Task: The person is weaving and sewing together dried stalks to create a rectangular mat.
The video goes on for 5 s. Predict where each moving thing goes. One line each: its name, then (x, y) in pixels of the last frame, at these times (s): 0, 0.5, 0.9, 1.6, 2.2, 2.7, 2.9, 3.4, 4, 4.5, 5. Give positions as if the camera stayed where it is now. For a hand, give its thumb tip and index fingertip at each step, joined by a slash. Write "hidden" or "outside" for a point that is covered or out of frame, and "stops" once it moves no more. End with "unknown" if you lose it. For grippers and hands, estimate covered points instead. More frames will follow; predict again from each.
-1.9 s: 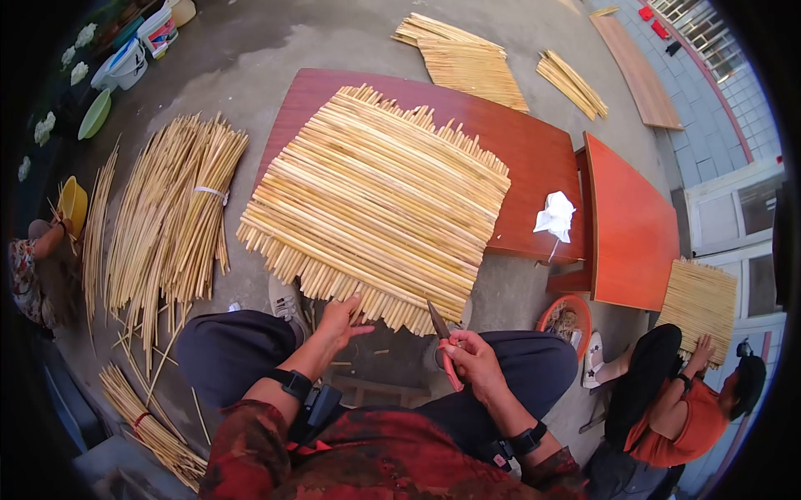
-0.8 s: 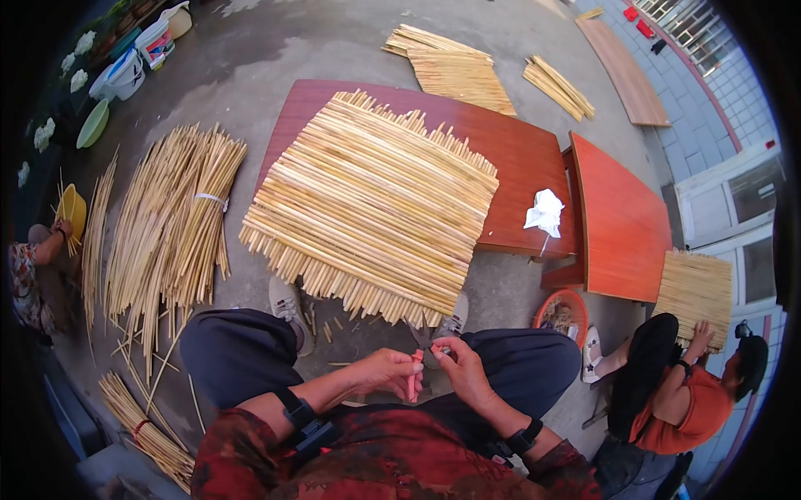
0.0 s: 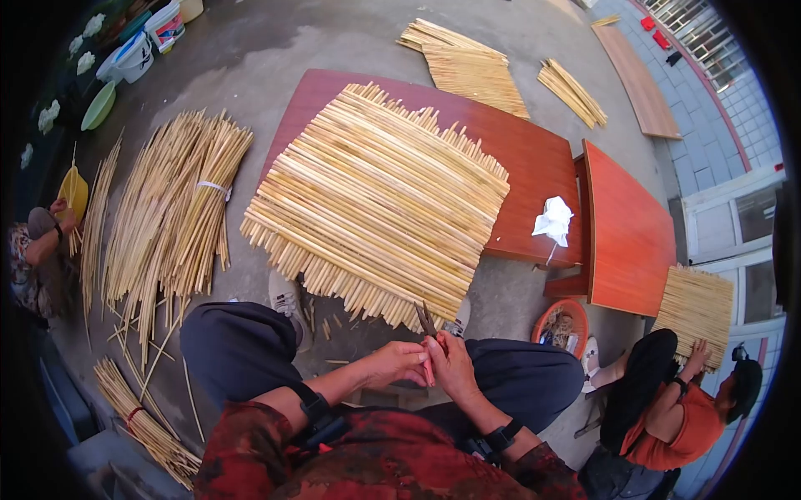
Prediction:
red-handled scissors: (431, 340) (423, 328) (426, 324) (426, 315) (424, 315) (417, 314) (413, 317) (406, 317) (387, 314) (411, 308) (568, 271)
left hand: (423, 357)/(434, 362) (421, 347)/(429, 352) (423, 351)/(436, 347) (380, 326)/(384, 340) (385, 304)/(383, 300) (375, 304)/(372, 298) (371, 301)/(368, 295) (374, 293)/(368, 291) (360, 296)/(354, 295) (354, 302)/(357, 300) (326, 305)/(330, 307)
right hand: (429, 345)/(439, 336) (420, 341)/(434, 320) (424, 342)/(435, 319) (430, 333)/(435, 310) (428, 331)/(434, 315) (421, 333)/(426, 317) (416, 331)/(422, 316) (412, 333)/(417, 315) (389, 320)/(394, 298) (412, 328)/(419, 303) (567, 300)/(577, 270)

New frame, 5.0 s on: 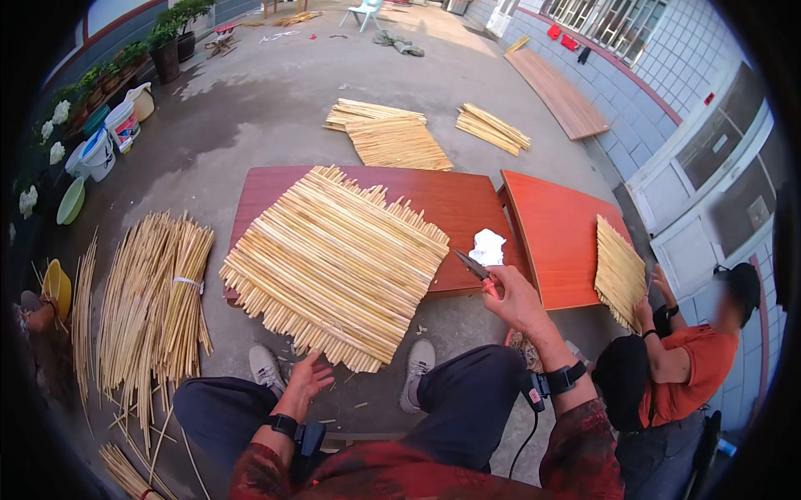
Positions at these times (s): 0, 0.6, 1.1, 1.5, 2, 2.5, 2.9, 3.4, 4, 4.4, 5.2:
large woven stalk mat: (334, 266) (335, 270) (324, 276) (324, 267) (310, 270) (310, 273) (307, 275) (312, 273) (310, 271) (314, 266) (313, 266)
red-handled scissors: (482, 274) (458, 366) (448, 373) hidden hidden hidden hidden hidden hidden hidden hidden
sewing needle with white thread: hidden hidden hidden hidden (350, 305) (387, 280) (354, 325) (353, 243) hidden hidden hidden
left hand: (302, 352)/(306, 358) (271, 335)/(282, 338) (288, 325)/(298, 326) (305, 323)/(316, 324) (303, 326)/(312, 326) (304, 326)/(306, 323) (312, 328)/(314, 322) (313, 329)/(313, 327) (305, 333)/(310, 333) (309, 341)/(311, 345) (310, 344)/(306, 350)
right hand: (487, 295)/(490, 271) (460, 368)/(459, 369) (465, 370)/(465, 365) (446, 299)/(442, 289) (354, 318)/(358, 313) (389, 273)/(394, 272) (349, 324)/(363, 326) (374, 202)/(369, 201) (349, 328)/(340, 321) (345, 340)/(350, 342) (351, 346)/(360, 339)

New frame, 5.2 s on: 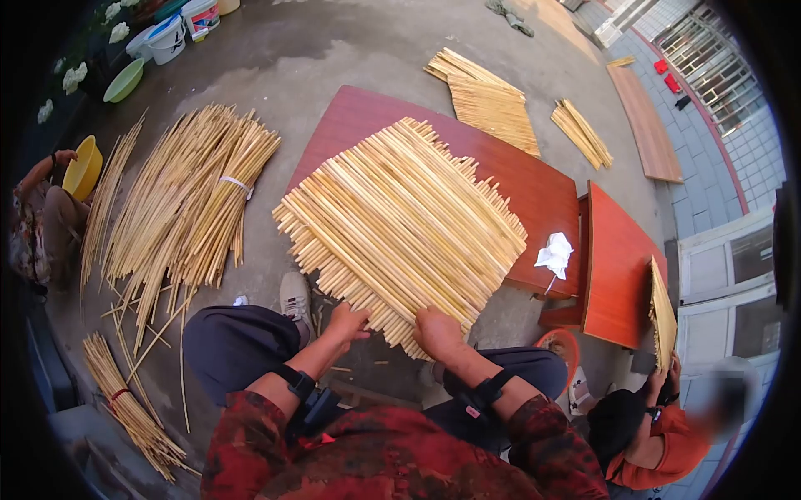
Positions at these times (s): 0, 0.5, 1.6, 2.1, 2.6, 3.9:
large woven stalk mat: (400, 231) (404, 227) (419, 223) (407, 235) (409, 239) (402, 246)
sewing needle with white thread: hidden hidden hidden (535, 327) (596, 343) (448, 322)
left hand: (371, 312)/(361, 313) (391, 331)/(385, 314) (414, 331)/(424, 303) (353, 308)/(354, 317) (365, 293)/(371, 294) (374, 300)/(372, 289)
right hand: (414, 328)/(424, 322) (417, 328)/(421, 333) (412, 313)/(412, 310) (544, 330)/(544, 331) (605, 349)/(606, 347) (454, 334)/(450, 327)

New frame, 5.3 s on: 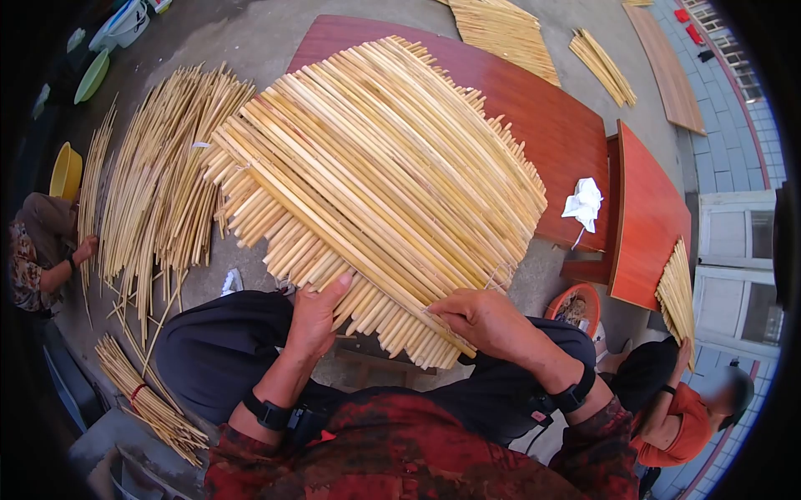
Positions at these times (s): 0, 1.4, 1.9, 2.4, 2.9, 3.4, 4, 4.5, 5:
large woven stalk mat: (379, 194) hidden (583, 441) (542, 367) (558, 390) (646, 385) (701, 377) (706, 364) (706, 369)
sewing needle with white thread: (428, 310) hidden hidden hidden hidden hidden (549, 411) (568, 421) (571, 420)
left hand: (344, 278)/(343, 256) outside outside outside (422, 491)/(451, 466) (512, 489)/(567, 467) (596, 492)/(655, 455) (601, 495)/(663, 447) (604, 488)/(656, 448)
right hand: (443, 318)/(436, 312) (429, 447)/(405, 384) (468, 425)/(461, 383) (514, 362)/(523, 337) (505, 350)/(514, 327) (511, 406)/(515, 383) (542, 432)/(543, 419) (560, 438)/(562, 428) (566, 434)/(568, 423)

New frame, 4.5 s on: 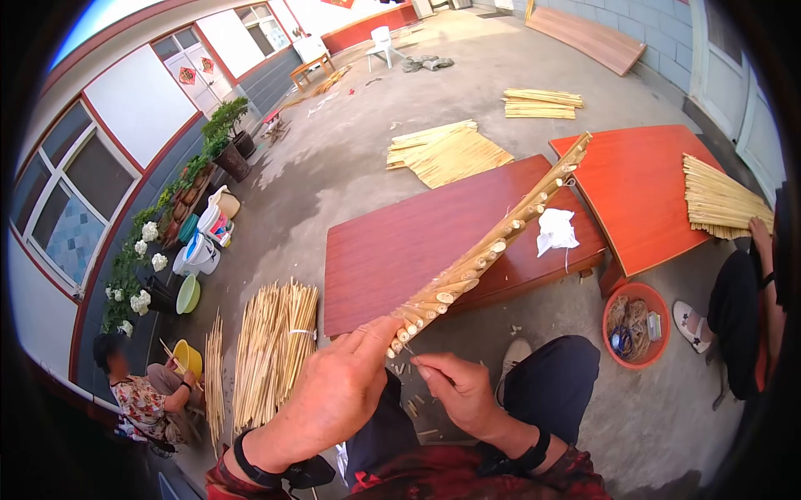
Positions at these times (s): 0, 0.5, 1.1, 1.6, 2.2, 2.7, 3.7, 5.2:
large woven stalk mat: (482, 256) (469, 261) (460, 255) (455, 252) (446, 266) (440, 302) (424, 250) (429, 216)
sewing needle with white thread: (409, 352) (414, 353) (412, 343) (411, 340) hidden hidden hidden (360, 304)
left hand: (377, 367)/(396, 322) (383, 364)/(400, 327) (382, 356)/(400, 321) (380, 353)/(396, 318) (386, 372)/(402, 333) (412, 404)/(419, 379) (362, 346)/(370, 307) (350, 311)/(338, 293)
right hand: (426, 373)/(419, 362) (428, 368)/(422, 359) (425, 356)/(419, 348) (420, 351)/(415, 344) (426, 364)/(420, 358) (446, 403)/(443, 384) (397, 335)/(395, 321) (371, 309)/(376, 307)

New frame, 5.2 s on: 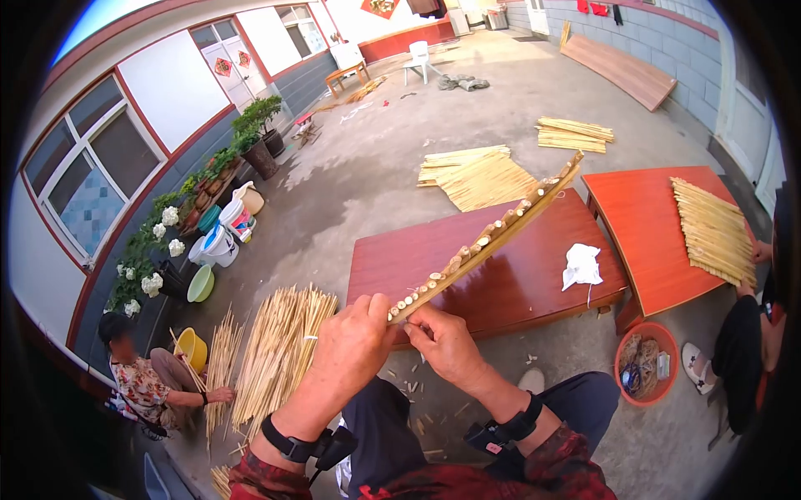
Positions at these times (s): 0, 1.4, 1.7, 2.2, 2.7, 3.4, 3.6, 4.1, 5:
large woven stalk mat: (482, 246) (354, 277) (354, 330) (361, 337) (364, 336) (384, 330) (386, 331) stops
sewing needle with white thread: (402, 324) (337, 333) (331, 394) (334, 403) (336, 410) (369, 428) (382, 412) (364, 425) (368, 426)
left hand: (393, 330)/(385, 312) (284, 341)/(281, 324) (294, 394)/(295, 382) (300, 409)/(298, 399) (306, 416)/(304, 403) (325, 417)/(325, 403) (328, 420)/(327, 404) (332, 425)/(331, 409) (333, 426)/(334, 410)
right hand: (412, 329)/(417, 327) (352, 350)/(354, 344) (342, 394)/(343, 390) (345, 407)/(347, 404) (354, 419)/(354, 415) (392, 437)/(387, 430) (394, 430)/(385, 418) (380, 438)/(374, 426) (384, 440)/(378, 429)

